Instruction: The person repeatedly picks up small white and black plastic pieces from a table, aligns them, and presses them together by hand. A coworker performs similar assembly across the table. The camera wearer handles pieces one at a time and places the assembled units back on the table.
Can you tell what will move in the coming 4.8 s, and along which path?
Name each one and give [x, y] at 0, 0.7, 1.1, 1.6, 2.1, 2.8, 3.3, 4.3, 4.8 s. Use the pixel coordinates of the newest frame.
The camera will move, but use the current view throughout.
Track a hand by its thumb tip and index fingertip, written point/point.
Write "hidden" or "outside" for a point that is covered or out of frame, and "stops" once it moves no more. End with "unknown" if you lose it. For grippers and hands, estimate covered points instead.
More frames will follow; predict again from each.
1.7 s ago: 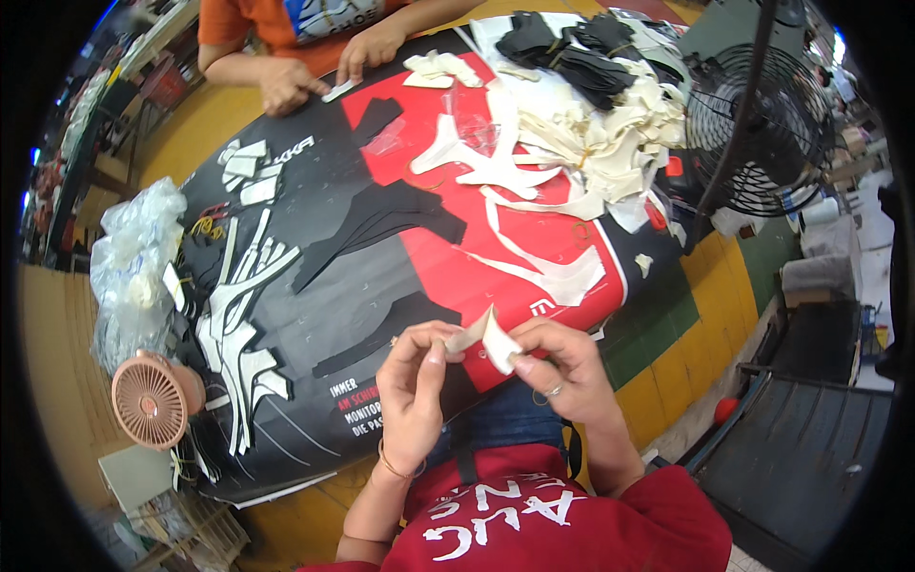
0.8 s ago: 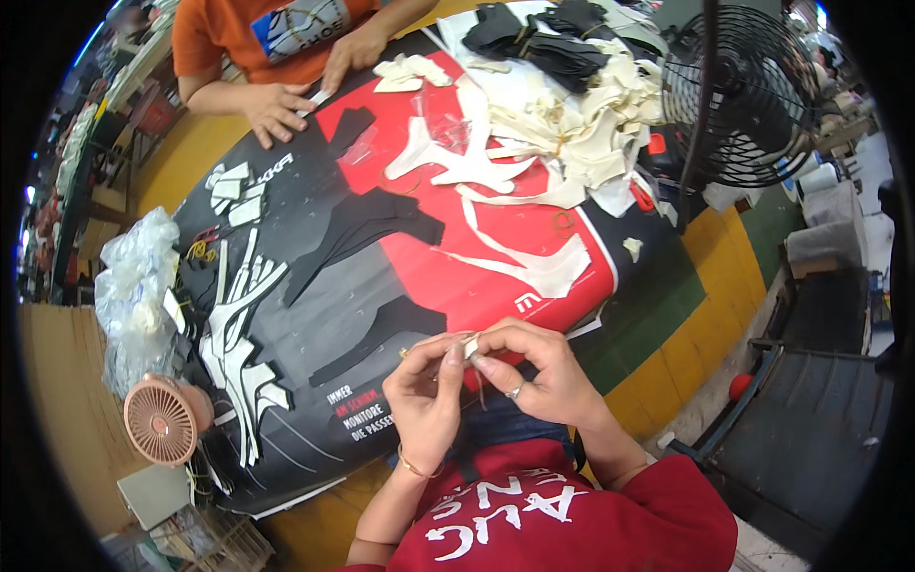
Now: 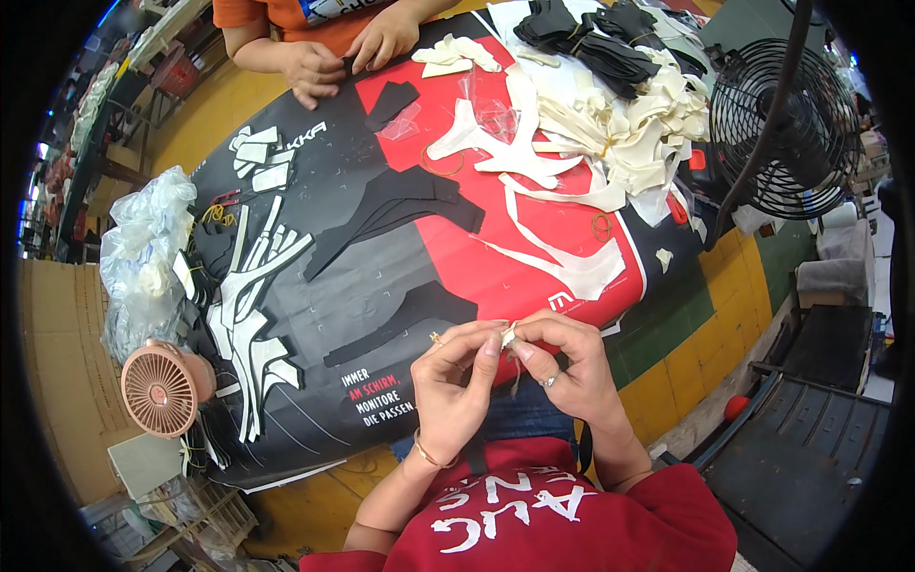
white Y-shaped piece: [508, 336] [505, 336] [507, 334] [490, 338] [441, 345] [237, 389] [441, 293] [532, 222] [532, 222]
white Y-shaped piece: hidden hidden hidden hidden hidden hidden [440, 320] [345, 340] [426, 275]
clear backing film: hidden hidden hidden hidden [487, 349] [621, 293] hidden hidden hidden
left hand: [497, 343]/[502, 331] [494, 349]/[494, 331] [489, 351]/[496, 338] [467, 349]/[474, 348] [407, 366]/[423, 361] [220, 423]/[209, 397] [443, 327]/[445, 333] [330, 351]/[333, 353] [413, 340]/[412, 328]
right hand: [517, 347]/[513, 338] [512, 349]/[512, 341] [510, 353]/[513, 343] [530, 354]/[521, 347] [505, 355]/[514, 335] [666, 274]/[672, 284] [453, 359]/[474, 290] [478, 297]/[482, 283] [430, 348]/[428, 334]

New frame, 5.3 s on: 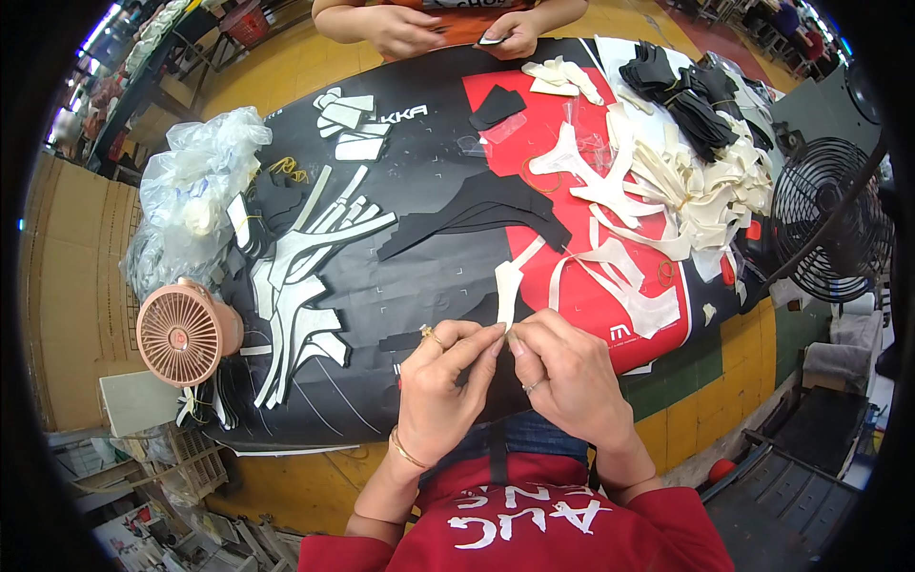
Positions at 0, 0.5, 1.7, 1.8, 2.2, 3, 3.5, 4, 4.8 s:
white Y-shaped piece: [508, 282] [508, 280] [478, 349] [476, 351] [249, 333] [415, 409] [478, 355] [508, 311] [506, 314]
clear backing film: hidden hidden [528, 343] [550, 348] [682, 369] hidden hidden hidden hidden
left hand: [495, 344]/[497, 324] [492, 342]/[495, 322] [398, 361]/[419, 362] [382, 374]/[401, 363] [233, 387]/[245, 349] [400, 385]/[409, 380] [480, 376]/[466, 327] [482, 331]/[484, 323] [480, 328]/[486, 314]
right hand: [515, 344]/[514, 337] [511, 342]/[512, 333] [554, 336]/[551, 360] [598, 324]/[589, 351] [728, 351]/[716, 369] [433, 490]/[453, 463] [510, 365]/[528, 308] [537, 336]/[535, 324] [526, 338]/[535, 321]

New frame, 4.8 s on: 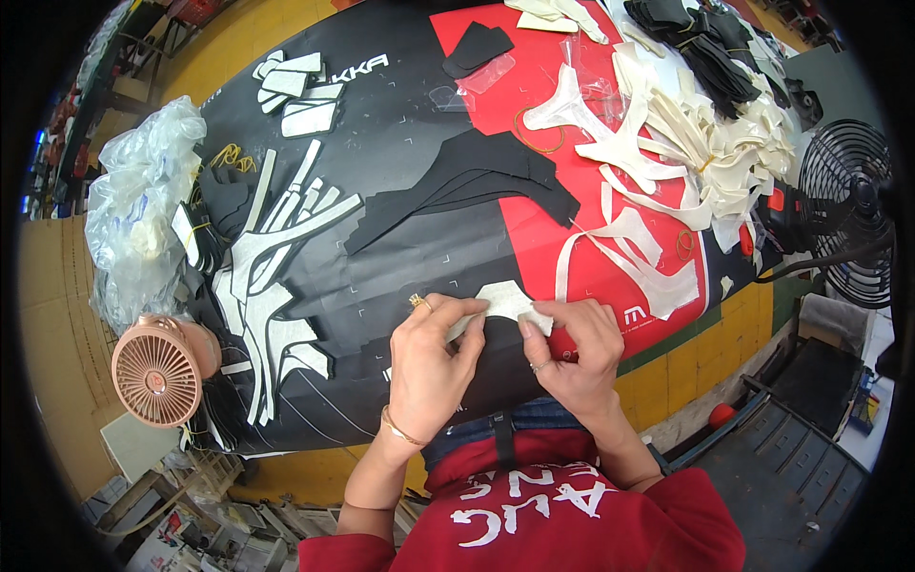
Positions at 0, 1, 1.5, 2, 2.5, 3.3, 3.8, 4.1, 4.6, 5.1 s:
white Y-shaped piece: [629, 226] [629, 226] [629, 226] [629, 226] [629, 226] [629, 226] [629, 226] [629, 226] [629, 226] [610, 225]
white Y-shaped piece: [505, 300] [503, 297] [498, 295] [501, 293] [502, 293] [503, 288] [487, 289] [479, 327] [243, 309] [236, 307]
black Y-shaped piece: [500, 296] [500, 296] [500, 296] [500, 296] [500, 296] [500, 296] [486, 291] [483, 331] [241, 321] hidden
left hand: [476, 320]/[481, 303] [480, 316]/[480, 297] [425, 346]/[420, 327] [396, 342]/[387, 328] [398, 338]/[381, 319] [382, 343]/[353, 319] [412, 349]/[398, 320] [447, 347]/[434, 336] [255, 309]/[236, 286] [466, 152]/[448, 138]
right hand: [529, 324]/[539, 307] [517, 340]/[524, 301] [484, 366]/[483, 309] [487, 363]/[484, 307] unknown

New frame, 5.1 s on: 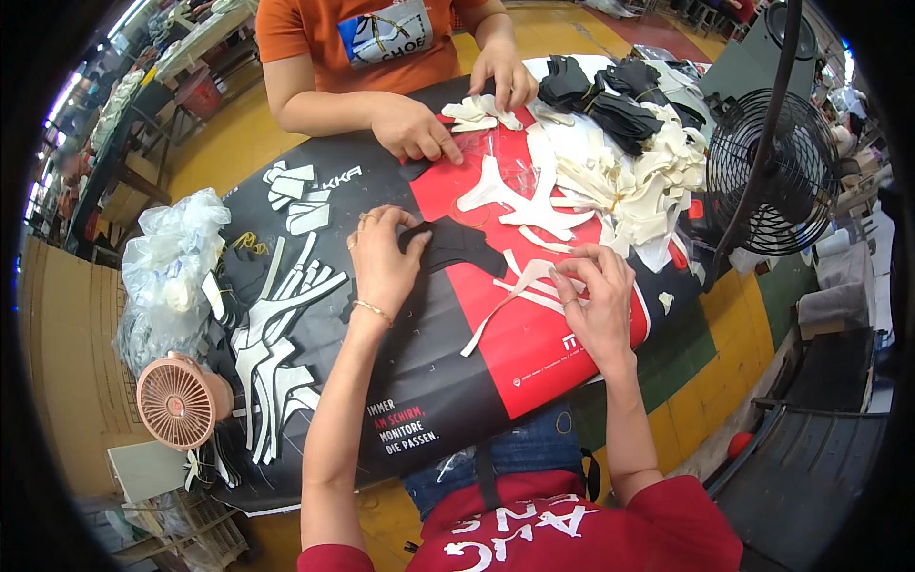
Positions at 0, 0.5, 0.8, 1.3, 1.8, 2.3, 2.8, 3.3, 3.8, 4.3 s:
white Y-shaped piece: [536, 272] [505, 410] [518, 464] [460, 346] [459, 338] [461, 339] [467, 339] [456, 339] stops
black Y-shaped piece: [446, 240] [433, 355] [460, 338] stops
left hand: [424, 236]/[409, 227] [406, 351]/[405, 336] [464, 365]/[444, 320] [439, 361]/[430, 344] [441, 361]/[444, 346] [446, 366]/[452, 342] [446, 366]/[451, 342] [422, 382]/[415, 360] [386, 389]/[384, 388] [385, 385]/[377, 381]
right hand: [558, 275]/[564, 268] [551, 426]/[549, 416] [537, 465]/[532, 448] [483, 346]/[493, 325] [479, 338]/[492, 313] [483, 339]/[495, 313] [505, 345]/[515, 315] [464, 392]/[457, 341] [464, 395]/[452, 352] [466, 393]/[455, 350]

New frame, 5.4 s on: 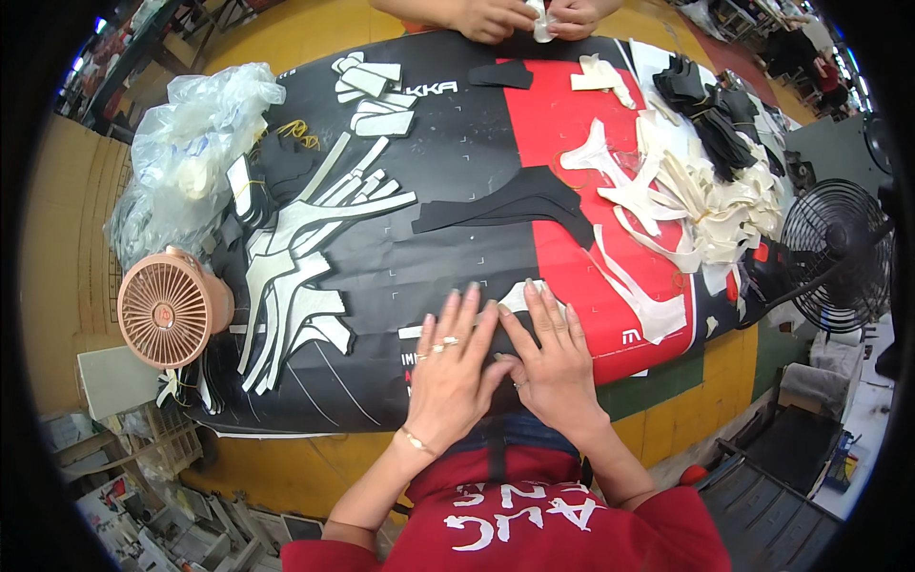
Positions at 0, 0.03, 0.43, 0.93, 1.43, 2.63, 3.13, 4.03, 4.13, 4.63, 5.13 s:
white Y-shaped piece: [516, 297] [517, 296] [497, 310] [496, 307] [509, 321] [523, 330] [519, 342] [520, 347] [504, 357] [690, 420] [597, 382]
black Y-shaped piece: [516, 296] [516, 296] [498, 309] [496, 307] [510, 321] [525, 328] [520, 342] [505, 351] [490, 338] [439, 244] [567, 312]
left hand: [480, 356]/[469, 305] [507, 360]/[492, 301] [483, 368]/[453, 311] [466, 359]/[454, 323] [479, 359]/[471, 342] [497, 359]/[494, 328] [497, 347]/[496, 338] [490, 349]/[493, 338] [454, 327]/[465, 321] [401, 251]/[408, 248] [554, 399]/[574, 356]
right hand: [504, 354]/[506, 306] [504, 353]/[507, 305] [553, 336]/[577, 293] [528, 345]/[532, 316] [557, 350]/[568, 328] [520, 339]/[542, 314] [528, 346]/[547, 334] [527, 362]/[535, 358] [536, 367]/[544, 363] [706, 452]/[689, 441] [602, 412]/[612, 404]

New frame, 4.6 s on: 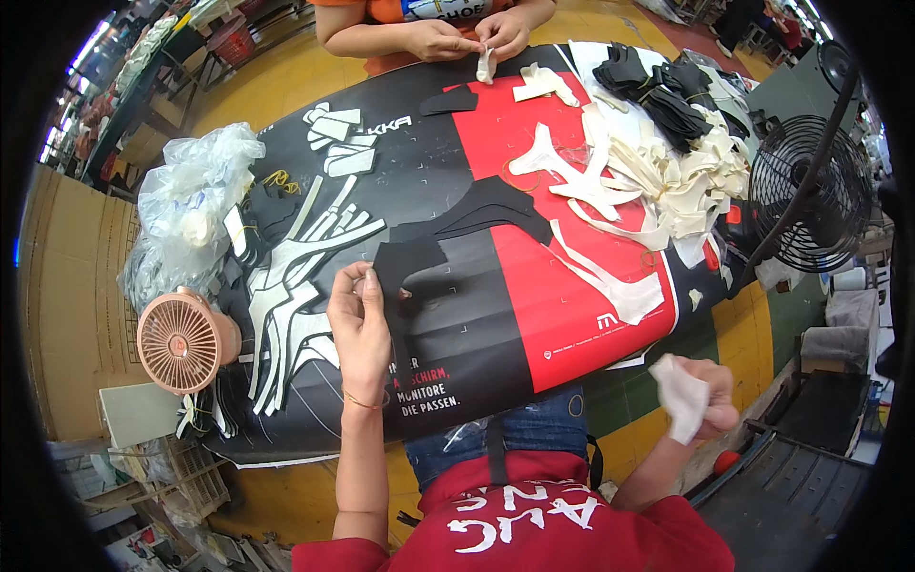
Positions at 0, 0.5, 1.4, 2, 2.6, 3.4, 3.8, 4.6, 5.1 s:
white Y-shaped piece: [681, 393] [571, 366] [491, 402] [495, 303] stops
black Y-shaped piece: [407, 260] [518, 300] [484, 296] [490, 291] stops
left hand: [375, 271]/[383, 268] [530, 388]/[537, 341] [461, 423]/[467, 410] [469, 327]/[469, 313] [473, 329]/[483, 307] [476, 332]/[485, 311] [475, 331]/[483, 310] [440, 351]/[437, 334] [436, 344]/[432, 333]
right hand: [703, 423]/[684, 416] [581, 395]/[590, 386] [470, 344]/[499, 298] [510, 305]/[520, 278] [510, 297]/[523, 268] [530, 307]/[552, 264] [544, 297]/[555, 273] [511, 353]/[478, 310] [504, 353]/[468, 320]

